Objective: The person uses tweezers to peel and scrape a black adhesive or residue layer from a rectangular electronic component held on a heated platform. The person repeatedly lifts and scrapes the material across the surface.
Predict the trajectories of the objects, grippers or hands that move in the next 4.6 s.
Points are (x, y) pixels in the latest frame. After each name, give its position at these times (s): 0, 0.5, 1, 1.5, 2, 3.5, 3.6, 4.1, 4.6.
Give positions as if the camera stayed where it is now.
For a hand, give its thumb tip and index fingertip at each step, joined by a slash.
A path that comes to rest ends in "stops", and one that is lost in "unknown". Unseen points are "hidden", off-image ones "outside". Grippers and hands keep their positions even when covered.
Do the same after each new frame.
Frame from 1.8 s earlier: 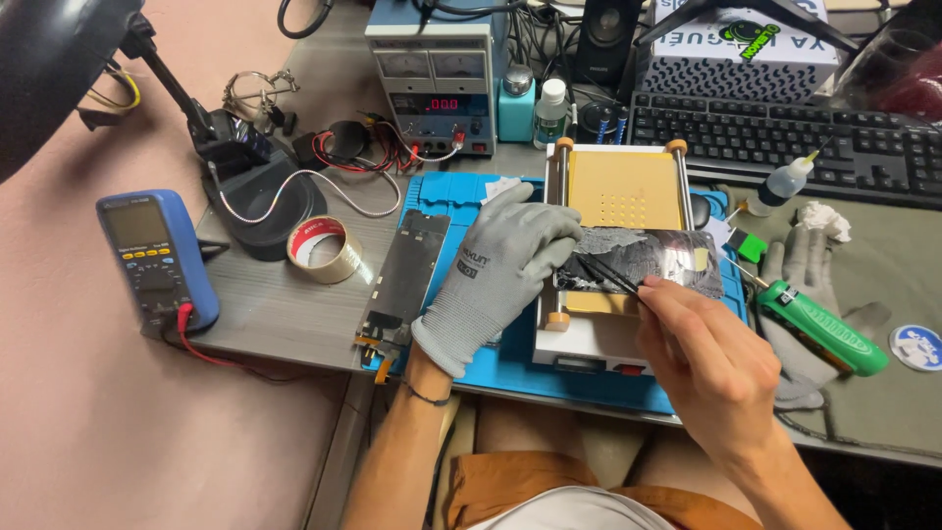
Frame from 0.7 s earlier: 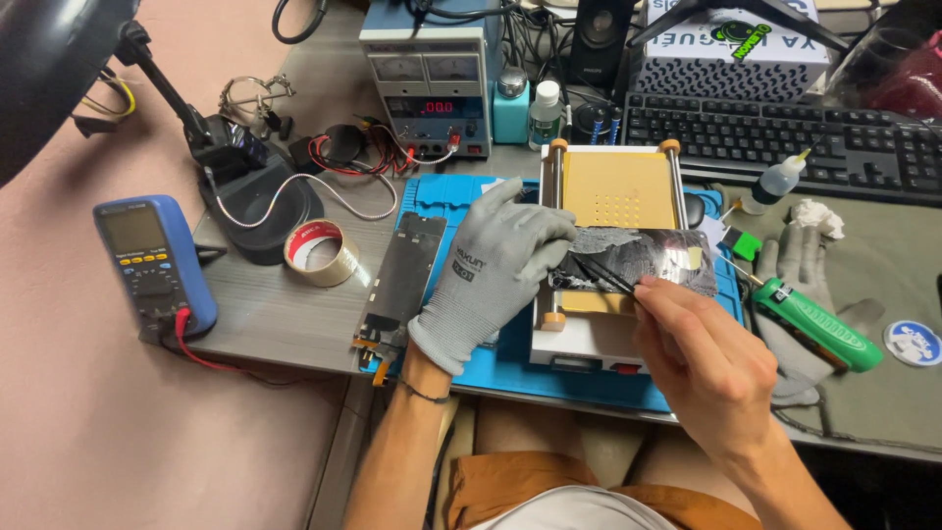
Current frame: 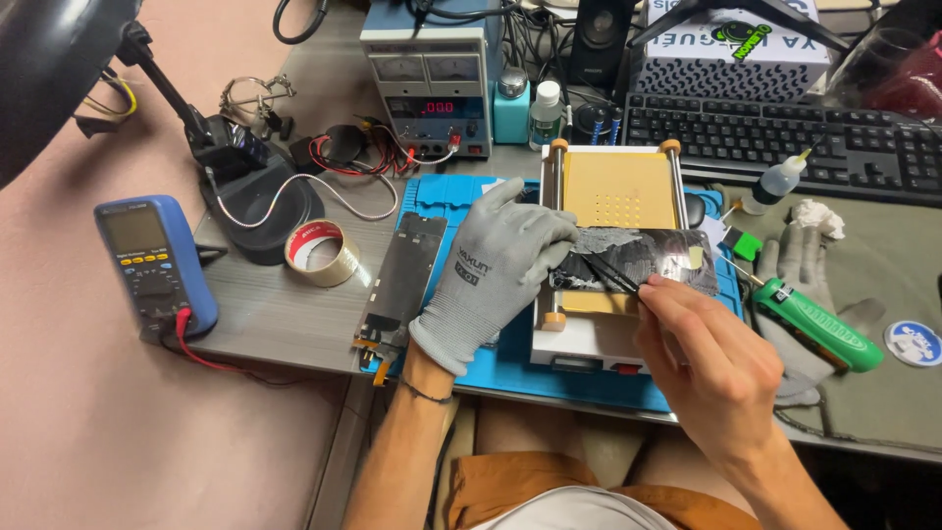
left hand: (551, 221)/(566, 239) (551, 221)/(567, 237) (563, 230)/(568, 237) (566, 225)/(566, 233) (574, 228)/(569, 236) (576, 229)/(572, 234) (576, 234)/(575, 235) (573, 230)/(576, 237) (570, 226)/(578, 235)

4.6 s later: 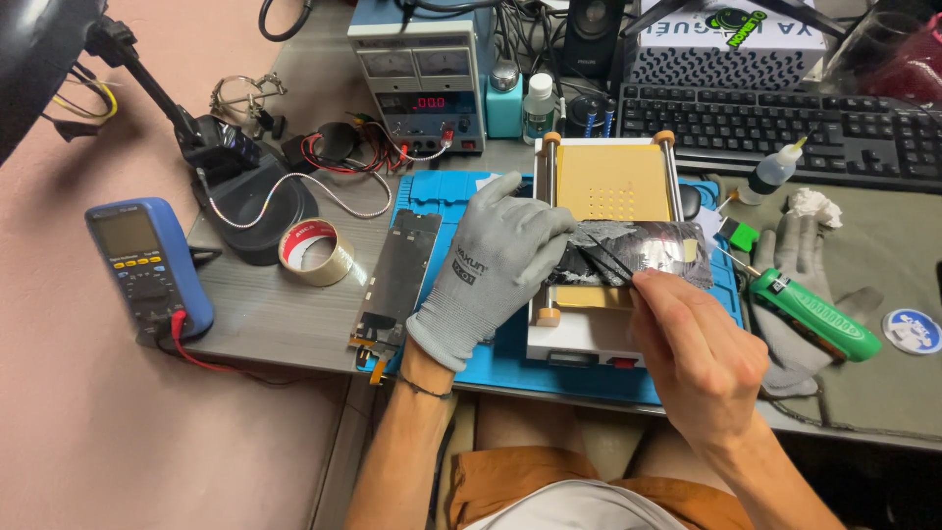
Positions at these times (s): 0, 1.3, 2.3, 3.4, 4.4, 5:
left hand: (561, 222)/(569, 230) (571, 220)/(569, 226) (569, 218)/(570, 224) (560, 213)/(568, 209) (549, 225)/(568, 238) (547, 225)/(546, 219)

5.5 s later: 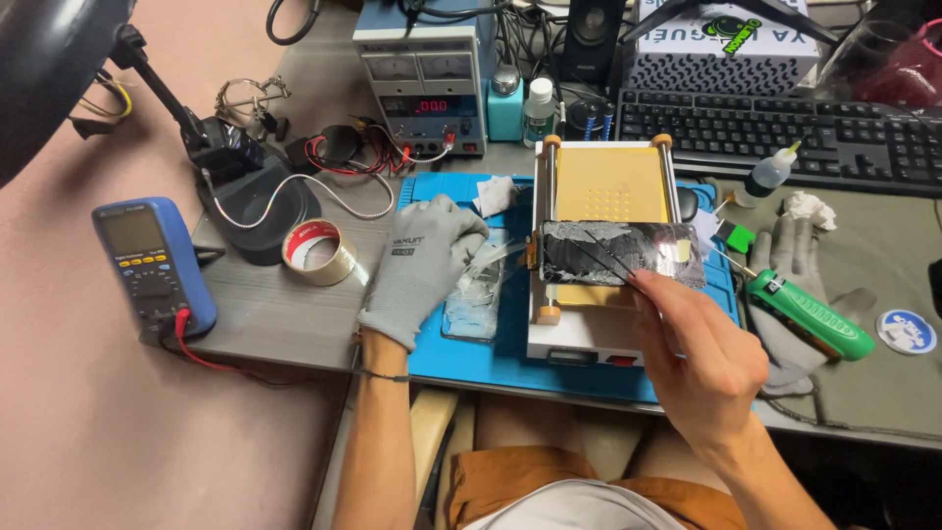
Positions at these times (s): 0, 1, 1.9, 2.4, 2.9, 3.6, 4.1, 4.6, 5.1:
black tweezers: (612, 261) (621, 266) (680, 275) (749, 303) (721, 284) (642, 252) (621, 260) stops
left hand: (481, 234)/(482, 238) (480, 220)/(479, 230) (549, 236)/(578, 227) (562, 226)/(578, 227) (566, 228)/(589, 222) (574, 223)/(589, 208) (565, 215)/(583, 194) (564, 231)/(585, 207) (566, 236)/(586, 207)
right hand: (647, 291)/(642, 278) (655, 293)/(647, 278) (710, 307)/(727, 290) (757, 329)/(774, 316) (737, 312)/(739, 282) (670, 283)/(672, 260) (650, 291)/(649, 274) (648, 292)/(645, 275) (641, 291)/(641, 274)

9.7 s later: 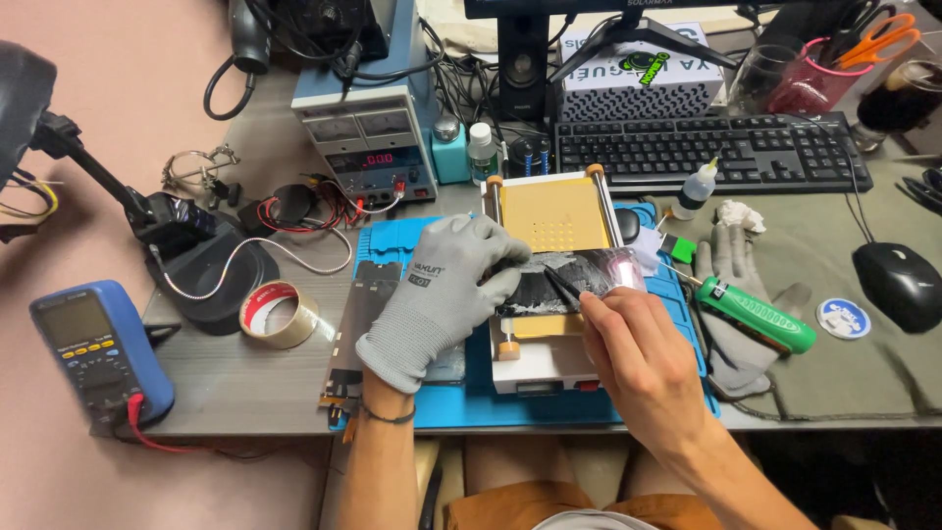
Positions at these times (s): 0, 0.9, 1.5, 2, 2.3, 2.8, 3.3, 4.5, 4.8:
left hand: (515, 271)/(525, 260) (518, 273)/(524, 256) (515, 273)/(524, 256) (512, 274)/(523, 257) (513, 272)/(524, 255) (521, 269)/(523, 256) (520, 267)/(522, 244) (395, 281)/(440, 274) (448, 262)/(442, 271)

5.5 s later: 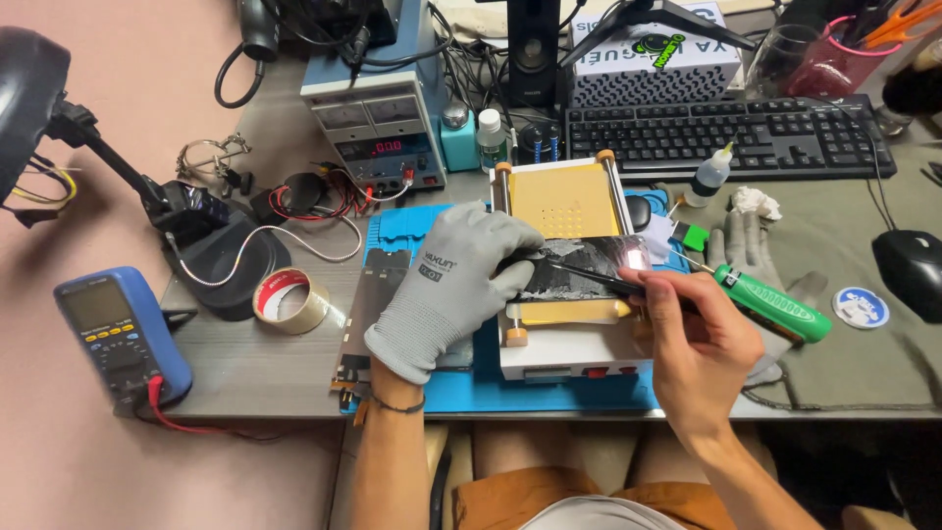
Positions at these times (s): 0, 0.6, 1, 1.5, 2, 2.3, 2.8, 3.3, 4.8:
black tweezers: (605, 278) (647, 258) (601, 266) stops
left hand: (528, 266)/(537, 246) (528, 245)/(539, 232) (546, 256)/(556, 228) (547, 259)/(555, 229) stops
right hand: (662, 281)/(647, 280) (660, 276)/(672, 266) (644, 283)/(637, 274) (647, 278)/(638, 271) (642, 283)/(628, 273) (640, 279)/(626, 270) stops

